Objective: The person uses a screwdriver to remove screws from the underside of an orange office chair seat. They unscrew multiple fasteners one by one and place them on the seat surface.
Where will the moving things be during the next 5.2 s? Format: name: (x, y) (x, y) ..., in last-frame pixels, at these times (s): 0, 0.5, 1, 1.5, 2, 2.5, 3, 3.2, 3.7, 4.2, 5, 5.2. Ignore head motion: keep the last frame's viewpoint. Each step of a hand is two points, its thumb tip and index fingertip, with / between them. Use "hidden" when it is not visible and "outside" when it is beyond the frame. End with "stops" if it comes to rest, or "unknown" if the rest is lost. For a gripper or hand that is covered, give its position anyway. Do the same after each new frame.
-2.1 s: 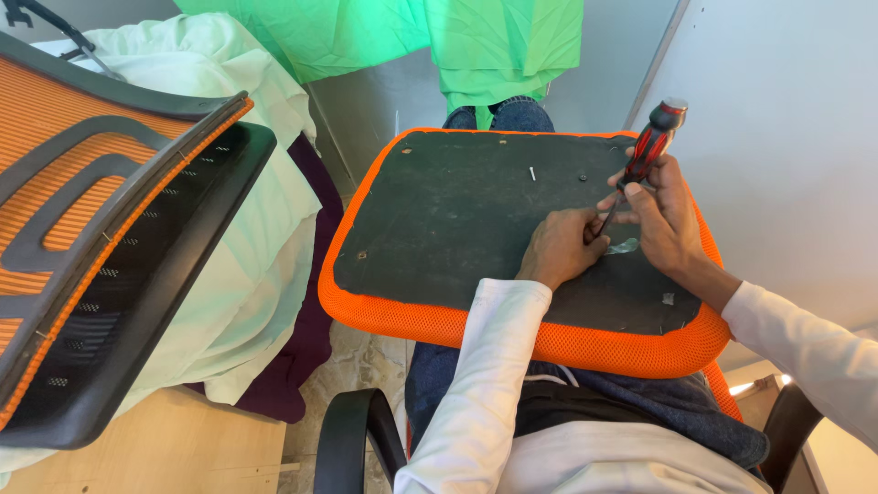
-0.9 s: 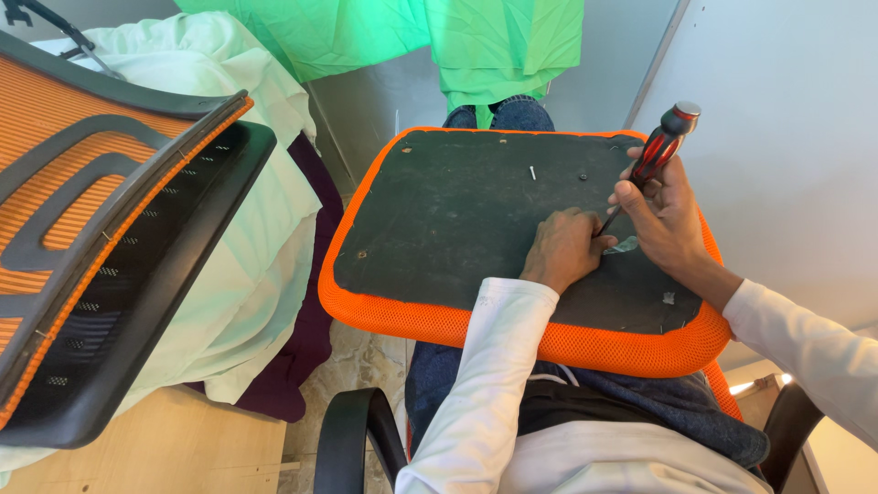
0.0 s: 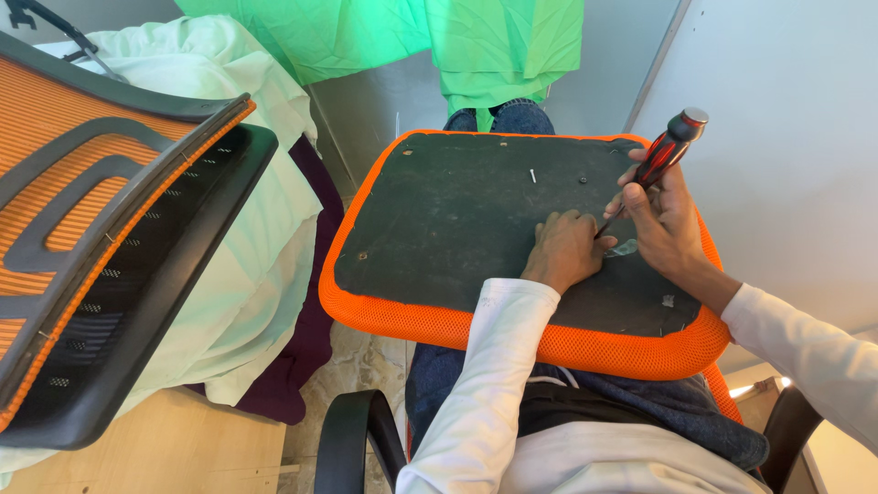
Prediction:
red and black screwdriver: (654, 167) (657, 168) (661, 165) (661, 166) (690, 158) (681, 158) (673, 161) (668, 164) (655, 167) (656, 166) stops
small silver screw: hidden hidden hidden hidden hidden hidden hidden (577, 258) (556, 231) (536, 204) (548, 185) (548, 185)
black bolts: hidden hidden hidden hidden hidden hidden (575, 257) (574, 263) (562, 248) (559, 243) hidden hidden
left hand: (614, 242)/(592, 242) (602, 247)/(591, 242) (604, 241)/(594, 239) (605, 241)/(594, 236) (581, 228)/(581, 215) (585, 225)/(578, 222) (579, 241)/(574, 239) (571, 251)/(573, 248) (556, 211)/(571, 213) (584, 251)/(583, 218) (574, 257)/(570, 246) (574, 254)/(575, 245)
right hand: (630, 188)/(634, 156) (634, 186)/(641, 155) (638, 183)/(645, 153) (638, 186)/(645, 155) (660, 173)/(671, 147) (654, 170)/(663, 149) (651, 170)/(656, 154) (646, 173)/(650, 158) (634, 180)/(634, 165) (636, 178)/(634, 165) (645, 177)/(640, 160) (641, 179)/(641, 160)

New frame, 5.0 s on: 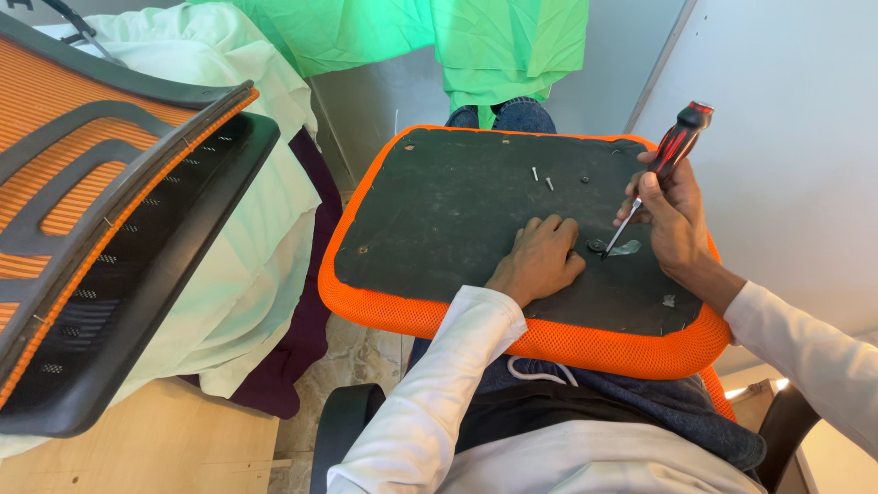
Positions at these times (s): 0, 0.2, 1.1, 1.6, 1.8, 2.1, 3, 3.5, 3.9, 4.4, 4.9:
red and black screwdriver: (664, 163) (664, 163) (662, 165) (664, 163) (663, 161) (663, 160) (664, 161) (678, 160) (698, 157) stops
left hand: (574, 255)/(570, 244) (574, 252)/(575, 243) (557, 245)/(552, 221) (543, 222)/(511, 183) (549, 204)/(520, 163) (562, 202)/(527, 152) (567, 211)/(544, 173) (564, 206)/(549, 173) (568, 204)/(565, 182) (563, 211)/(565, 203) (560, 206)/(550, 181)
right hand: (647, 176)/(642, 159) (643, 178)/(643, 159) (641, 176)/(642, 158) (641, 174)/(644, 157) (641, 173)/(644, 156) (642, 172)/(642, 155) (644, 171)/(644, 157) (658, 168)/(660, 151) (674, 159)/(682, 144) (679, 160)/(692, 152) (675, 162)/(690, 152)

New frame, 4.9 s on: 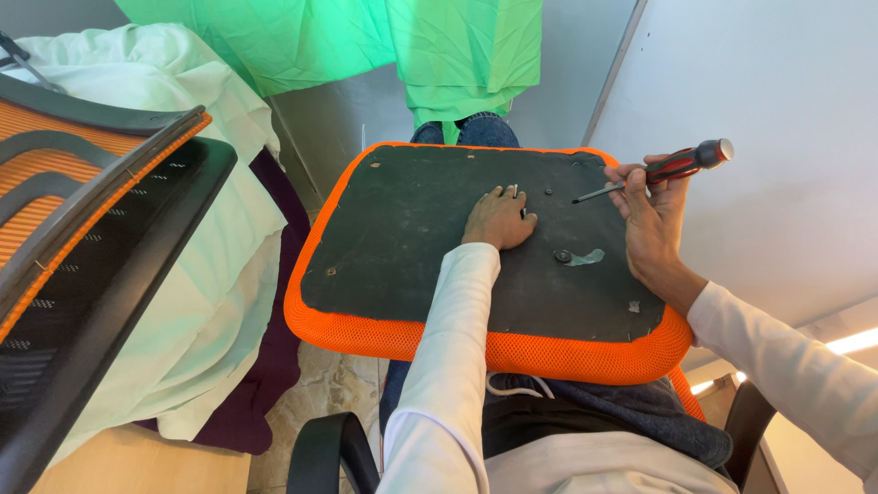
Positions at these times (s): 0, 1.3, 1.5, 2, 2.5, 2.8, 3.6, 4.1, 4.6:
red and black screwdriver: (661, 170) (624, 180) (629, 178) (641, 181) (667, 235) (660, 225) (666, 225) (673, 267) (624, 222)
orange chair seat with black underside: (481, 252) (490, 254) (492, 253) (494, 255) (494, 250) (492, 253) (497, 261) (498, 268) (503, 269)
black bolts: hidden hidden hidden hidden (494, 256) (488, 255) (463, 248) (462, 244) (484, 254)
left hand: (532, 215)/(521, 191) (546, 252)/(542, 231) (567, 269)/(542, 232) (559, 276)/(544, 238) (511, 275)/(518, 255) (510, 277)/(514, 255) (491, 264)/(493, 251) (489, 251)/(489, 239) (513, 261)/(519, 249)
right hand: (637, 172)/(650, 162) (606, 190)/(608, 184) (603, 184)/(599, 179) (615, 194)/(609, 192) (638, 241)/(635, 240) (634, 215)/(641, 207) (643, 236)/(633, 222) (654, 275)/(654, 250) (595, 222)/(612, 233)

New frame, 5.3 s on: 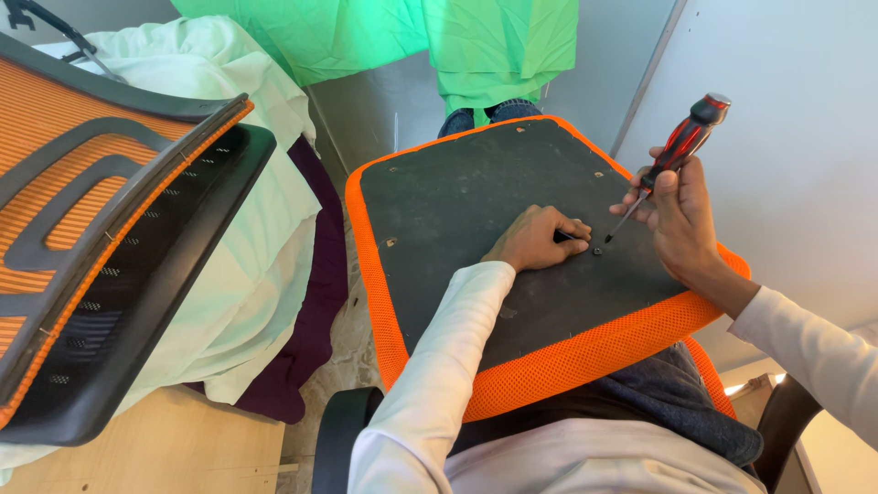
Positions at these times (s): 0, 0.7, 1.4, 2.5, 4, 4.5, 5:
red and black screwdriver: (671, 161) (646, 170) (637, 168) (643, 165) (636, 167) (639, 165) (645, 166)
left hand: (582, 247)/(587, 231) (601, 252)/(607, 237) (609, 244)/(603, 237) (610, 243)/(615, 236) (616, 249)/(607, 239) (619, 251)/(616, 239) (616, 256)/(601, 246)
right hand: (667, 171)/(652, 155) (636, 190)/(634, 177) (618, 201)/(624, 172) (636, 188)/(634, 153) (628, 197)/(625, 164) (635, 192)/(638, 158) (631, 190)/(638, 161)

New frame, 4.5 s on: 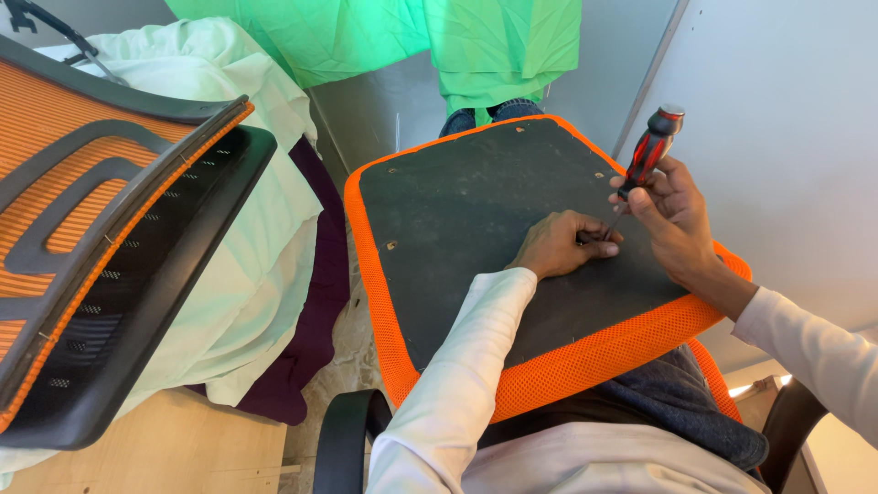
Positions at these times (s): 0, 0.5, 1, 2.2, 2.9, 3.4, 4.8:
red and black screwdriver: (641, 166) (646, 167) (652, 170) (663, 176) (646, 166) (652, 166) (643, 168)
left hand: (620, 252)/(618, 240) (618, 257)/(602, 247) (618, 255)/(601, 245) (619, 258)/(600, 248) (616, 254)/(602, 245) (616, 256)/(597, 247) (616, 254)/(607, 244)
right hand: (636, 193)/(639, 159) (632, 191)/(639, 161) (632, 196)/(636, 159) (620, 206)/(628, 167) (632, 193)/(635, 156) (633, 194)/(635, 158) (632, 201)/(632, 166)

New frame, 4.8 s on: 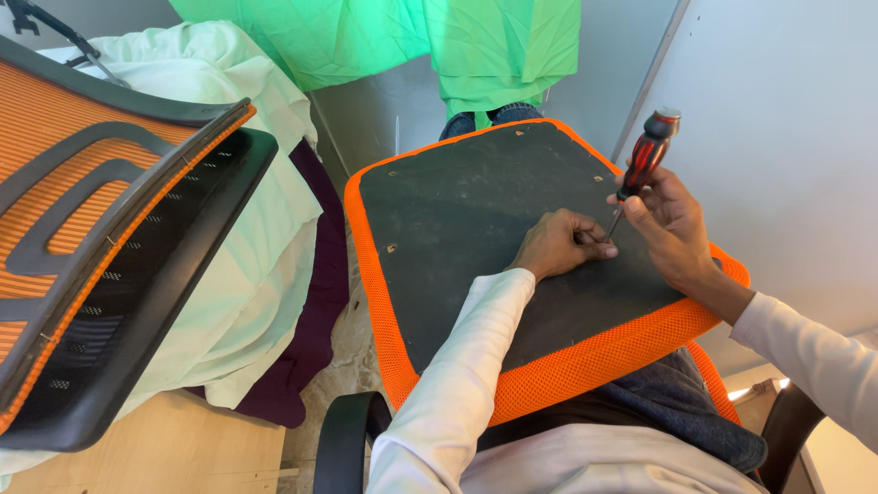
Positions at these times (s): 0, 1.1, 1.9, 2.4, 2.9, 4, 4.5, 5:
red and black screwdriver: (641, 169) (637, 167) (655, 169) (658, 171) (652, 170) (649, 165) (659, 168) (650, 169)

